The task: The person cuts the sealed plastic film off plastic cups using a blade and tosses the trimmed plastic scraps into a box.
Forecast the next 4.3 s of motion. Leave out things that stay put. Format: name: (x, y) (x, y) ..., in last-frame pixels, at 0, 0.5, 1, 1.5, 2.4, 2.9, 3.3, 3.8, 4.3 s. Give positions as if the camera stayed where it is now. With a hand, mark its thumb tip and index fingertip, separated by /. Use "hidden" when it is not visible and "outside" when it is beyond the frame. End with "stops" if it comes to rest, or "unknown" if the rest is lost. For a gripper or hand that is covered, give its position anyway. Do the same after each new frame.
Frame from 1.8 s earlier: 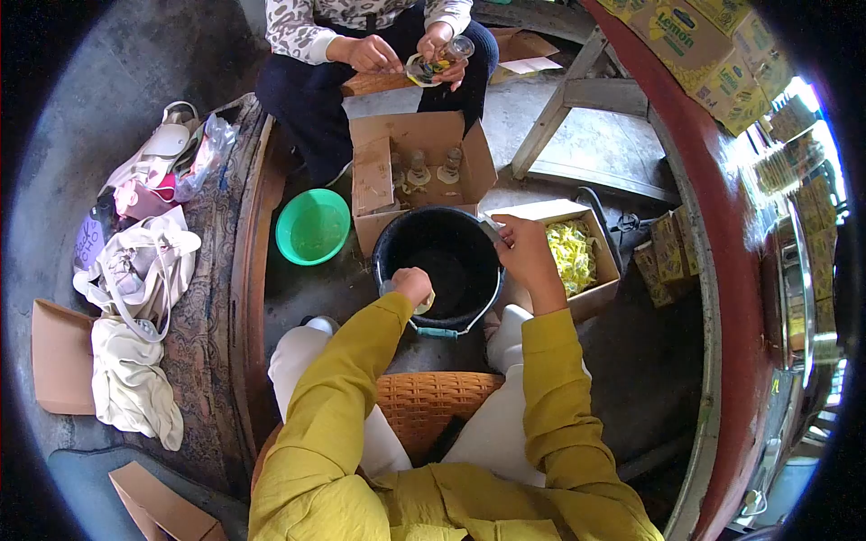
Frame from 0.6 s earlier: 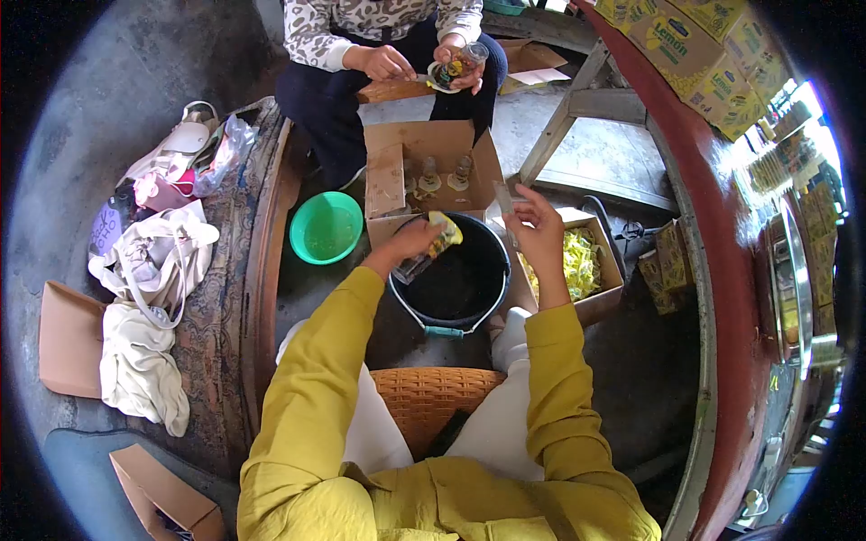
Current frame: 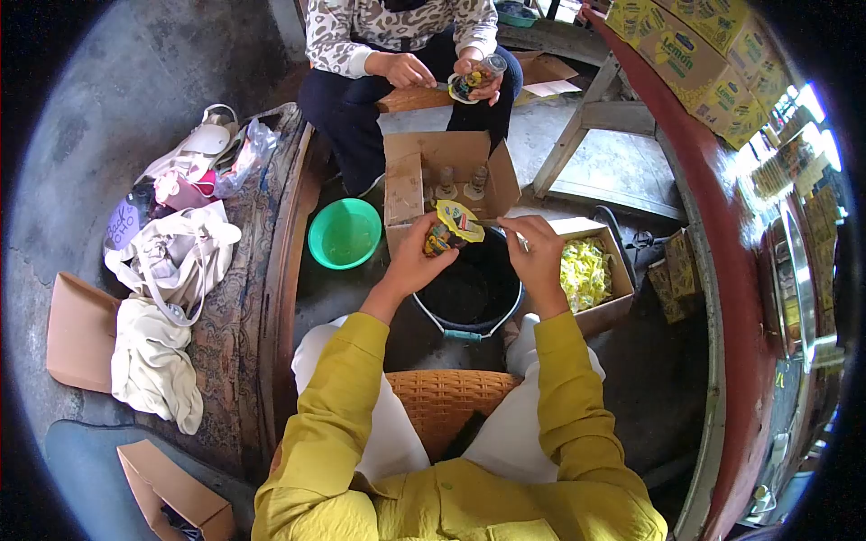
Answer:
clear plastic cup with yellow rim: (445, 231) (451, 240) (442, 240) (444, 243) (448, 260) (452, 240) (452, 243) (452, 256) (450, 269)
small metal cutting blade: (494, 222) (474, 229) (468, 232) (471, 236) (477, 233) (485, 227) (484, 229) (480, 233) (479, 238)
yellow printed lid film: (460, 220) (466, 231) (457, 229) (459, 232) (469, 235) (465, 226) (465, 228) (466, 238) (468, 242)
left hand: (452, 252)/(437, 215) (464, 260)/(446, 216) (455, 258)/(438, 220) (454, 262)/(440, 224) (465, 283)/(467, 237) (465, 260)/(450, 217) (464, 262)/(450, 221) (462, 280)/(458, 236) (461, 293)/(472, 258)
right hand: (512, 230)/(504, 220) (505, 240)/(489, 216) (492, 235)/(489, 202) (492, 241)/(493, 206) (497, 239)/(500, 202) (504, 235)/(508, 198) (502, 236)/(507, 198) (497, 240)/(500, 204) (497, 242)/(497, 208)

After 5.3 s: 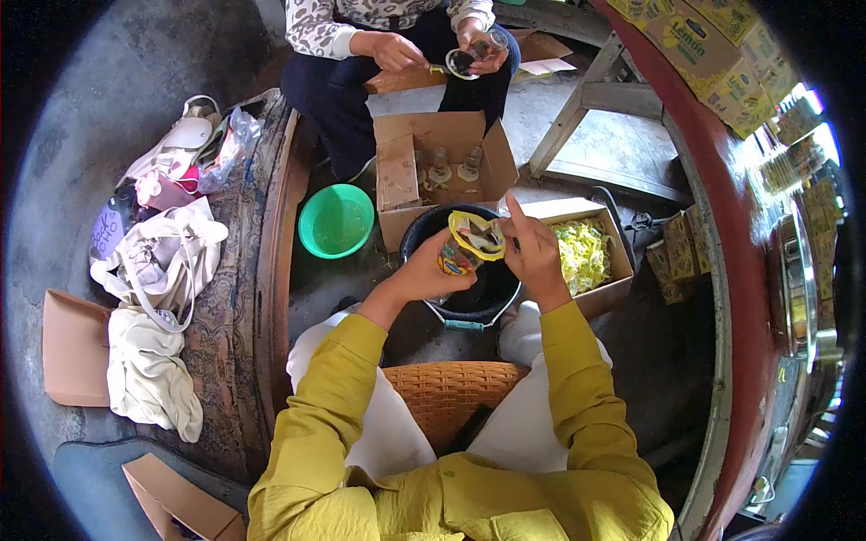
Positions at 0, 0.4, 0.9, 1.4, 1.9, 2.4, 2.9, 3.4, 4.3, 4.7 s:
clear plastic cup with yellow rim: (463, 250) (453, 277) (466, 239) (459, 252) (453, 274) (455, 290) (451, 289) (472, 297) (437, 207) (453, 207)
small metal cutting blade: (487, 227) (485, 234) (492, 223) (485, 230) (477, 242) (472, 248) (487, 237) (582, 189) (598, 189) (534, 180)
yellow printed lid film: (478, 235) (478, 249) (478, 227) (477, 237) (479, 252) (485, 260) (490, 242) hidden hidden hidden
left hand: (474, 282)/(474, 242) (462, 301)/(483, 277) (470, 267)/(466, 218) (473, 281)/(477, 242) (464, 304)/(480, 275) (446, 301)/(491, 296) (423, 290)/(473, 300) (452, 304)/(493, 313) (442, 222)/(428, 191) (473, 230)/(438, 189)
right hand: (506, 231)/(509, 196) (495, 241)/(503, 203) (509, 225)/(511, 191) (504, 234)/(503, 199) (494, 244)/(494, 212) (490, 255)/(482, 232) (510, 240)/(505, 230) (595, 210)/(593, 198) (588, 206)/(605, 183) (525, 200)/(535, 180)

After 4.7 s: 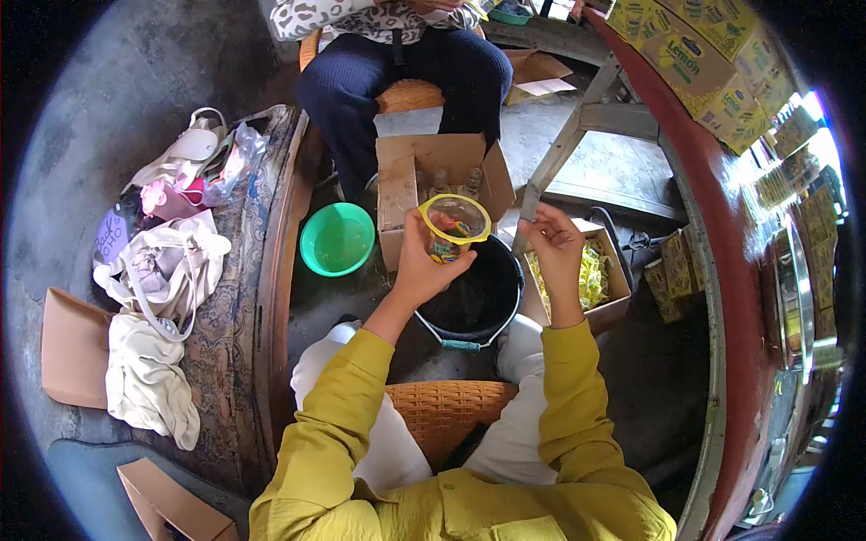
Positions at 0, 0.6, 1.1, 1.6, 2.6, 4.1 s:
clear plastic cup with yellow rim: (451, 230) (410, 262) (417, 248) (431, 248) (444, 259) (441, 268)
small metal cutting blade: (529, 204) (478, 227) (466, 233) (471, 234) (482, 236) (473, 242)
left hand: (470, 253)/(436, 213) (438, 278)/(391, 234) (456, 268)/(408, 225) (451, 269)/(424, 222) (460, 283)/(441, 234) (440, 293)/(442, 238)
right hand: (521, 224)/(530, 204) (478, 247)/(484, 232) (465, 253)/(472, 236) (472, 253)/(478, 234) (482, 254)/(486, 237) (481, 262)/(479, 243)

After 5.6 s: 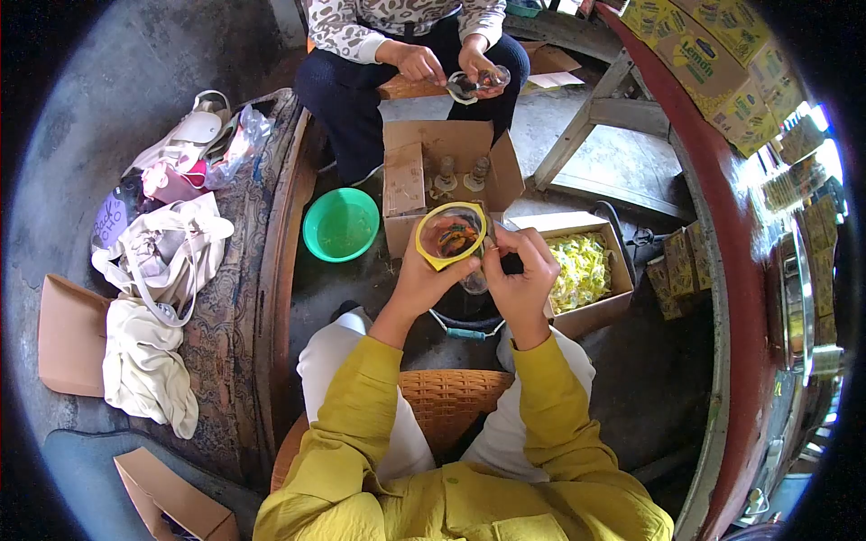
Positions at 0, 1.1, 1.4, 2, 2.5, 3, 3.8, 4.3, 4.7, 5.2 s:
left hand: (474, 262)/(455, 219) (474, 265)/(460, 221) (472, 270)/(459, 223) (468, 263)/(450, 215) (468, 276)/(459, 227) (477, 281)/(468, 231) (466, 253)/(440, 210) (476, 266)/(452, 219) (468, 256)/(452, 213) (469, 260)/(447, 210)

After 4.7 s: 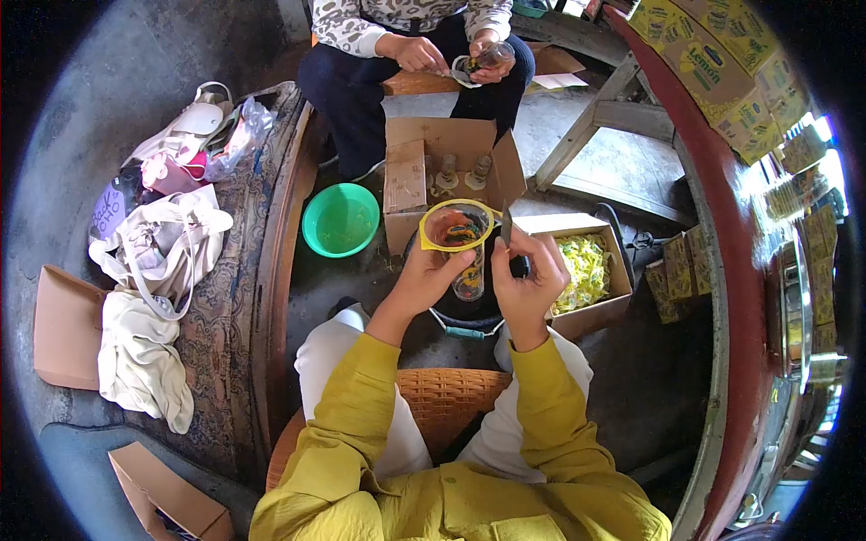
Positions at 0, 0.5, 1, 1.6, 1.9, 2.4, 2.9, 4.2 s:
left hand: (472, 255)/(456, 211) (473, 259)/(451, 208) (476, 263)/(459, 217) (472, 271)/(469, 220) (461, 259)/(454, 207) (472, 258)/(456, 210) (473, 267)/(462, 216) (463, 278)/(463, 225)

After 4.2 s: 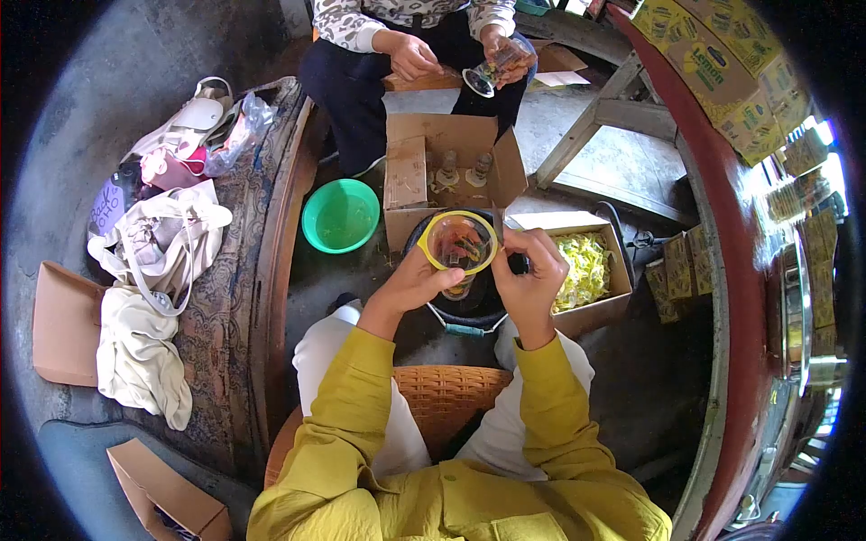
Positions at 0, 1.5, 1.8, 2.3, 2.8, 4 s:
left hand: (464, 275)/(464, 222) (472, 258)/(461, 211) (478, 262)/(465, 211) (478, 268)/(464, 215) stops

